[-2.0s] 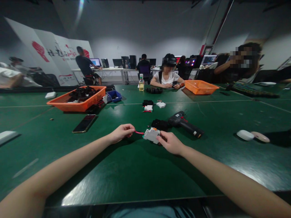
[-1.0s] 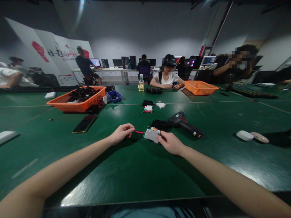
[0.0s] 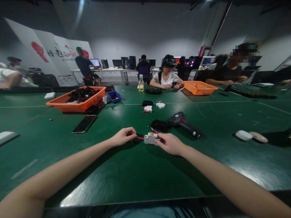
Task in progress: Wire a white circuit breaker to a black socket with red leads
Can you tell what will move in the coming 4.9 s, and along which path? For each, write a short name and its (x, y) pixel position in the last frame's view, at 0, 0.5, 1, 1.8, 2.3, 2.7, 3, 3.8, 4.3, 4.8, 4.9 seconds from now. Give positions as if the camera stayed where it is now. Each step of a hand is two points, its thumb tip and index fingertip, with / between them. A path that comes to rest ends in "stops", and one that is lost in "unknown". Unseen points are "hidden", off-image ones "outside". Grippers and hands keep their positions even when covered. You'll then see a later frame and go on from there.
white circuit breaker: (151, 139) (151, 139) (151, 139) (148, 142) (148, 141) (147, 142) (148, 144) (144, 138) stops
red lead with metal ends: (140, 138) (139, 138) (141, 140) (138, 143) hidden hidden hidden hidden (133, 139) stops
black cordless drill: (182, 122) (182, 122) (182, 122) (182, 122) (182, 122) (178, 121) (177, 121) (170, 133) (163, 135) (161, 136) (160, 136)
left hand: (137, 136)/(136, 136) (137, 137)/(135, 137) (138, 142)/(139, 141) (142, 145)/(143, 142) (140, 143)/(143, 140) (139, 145)/(142, 142) (138, 144)/(142, 142) (137, 140)/(138, 139) stops
right hand: (156, 141)/(159, 143) (156, 142)/(158, 143) (156, 142)/(158, 143) (153, 145)/(157, 146) (168, 127)/(166, 124) (177, 126)/(182, 124) (177, 126)/(183, 125) (170, 129)/(164, 139) (161, 136)/(160, 143) (159, 137)/(158, 145) (159, 137)/(158, 145)

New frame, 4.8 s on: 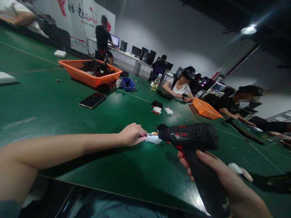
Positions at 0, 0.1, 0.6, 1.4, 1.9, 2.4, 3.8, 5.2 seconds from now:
red lead with metal ends: (164, 137) (164, 137) (164, 137) (164, 137) (164, 137) (164, 137) (159, 149) (167, 142)
black cordless drill: (195, 150) (194, 149) (194, 148) (194, 132) (189, 136) (199, 143) stops
right hand: (191, 149)/(179, 154) (192, 149)/(179, 154) (189, 148)/(177, 151) (189, 137)/(194, 138) (185, 140)/(190, 141) (177, 141)/(178, 140) (167, 152)/(166, 150) (174, 144)/(171, 142)

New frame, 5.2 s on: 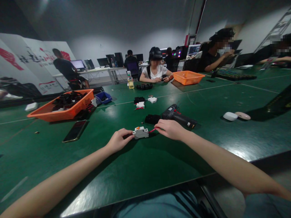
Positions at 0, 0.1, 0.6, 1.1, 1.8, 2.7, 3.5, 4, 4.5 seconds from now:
black cordless drill: (176, 115) (176, 115) (176, 115) (176, 115) (176, 115) (176, 115) (176, 115) (172, 113) (174, 109)
right hand: (157, 130)/(155, 128) (157, 130)/(155, 129) (156, 132)/(156, 133) (155, 131)/(155, 132) (159, 135)/(158, 131) (157, 133)/(159, 134) (167, 117)/(165, 112) (172, 119)/(178, 116) (173, 114)/(177, 114)

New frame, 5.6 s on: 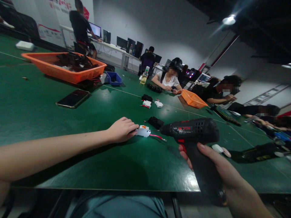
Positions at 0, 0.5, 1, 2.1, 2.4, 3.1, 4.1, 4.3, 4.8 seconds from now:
white circuit breaker: (143, 131) (143, 131) (143, 131) (143, 131) (143, 131) (151, 132) (142, 131) (142, 131) hidden
red lead with metal ends: (157, 137) (157, 137) (157, 137) (157, 137) (157, 137) (157, 136) (148, 138) (148, 137) (145, 130)
black cordless drill: (196, 141) (195, 141) (194, 142) (201, 136) (187, 120) (182, 126) (186, 129) stops
left hand: (136, 132)/(138, 129) (136, 132)/(138, 129) (136, 132)/(138, 129) (136, 133)/(138, 129) (136, 132)/(139, 128) (150, 136)/(154, 131) (143, 136)/(144, 135) (143, 136)/(144, 134) (141, 130)/(142, 129)
right hand: (193, 142)/(181, 146) (192, 142)/(181, 146) (192, 141)/(180, 146) (199, 137)/(186, 135) (179, 120)/(179, 123) (177, 129)/(183, 131) (161, 132)/(162, 122) (163, 132)/(164, 123) (169, 128)/(169, 122)

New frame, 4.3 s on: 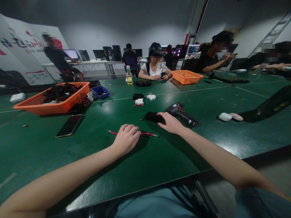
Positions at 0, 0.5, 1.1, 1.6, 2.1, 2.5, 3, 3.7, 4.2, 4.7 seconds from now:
red lead with metal ends: (149, 134) (144, 128) (145, 128) (145, 128) stops
black socket: (154, 117) (157, 115) (162, 121) (164, 125) (162, 128) (160, 130) (157, 131) stops
left hand: (139, 135)/(141, 133) (135, 130)/(137, 129) stops
right hand: (159, 123)/(157, 114) (164, 117)/(162, 112) (169, 112)/(168, 121) (169, 117)/(167, 120) (163, 135)/(159, 124) (160, 136)/(159, 127) (157, 138)/(156, 128) stops

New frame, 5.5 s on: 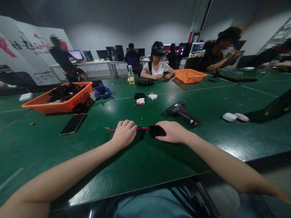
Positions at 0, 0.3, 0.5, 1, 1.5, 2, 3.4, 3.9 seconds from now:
right hand: (157, 137)/(156, 127) (156, 136)/(156, 127) (156, 136)/(155, 127) (154, 129)/(153, 122) (142, 120)/(140, 119) (153, 121)/(153, 120) (155, 122)/(153, 122) (156, 120)/(153, 120)

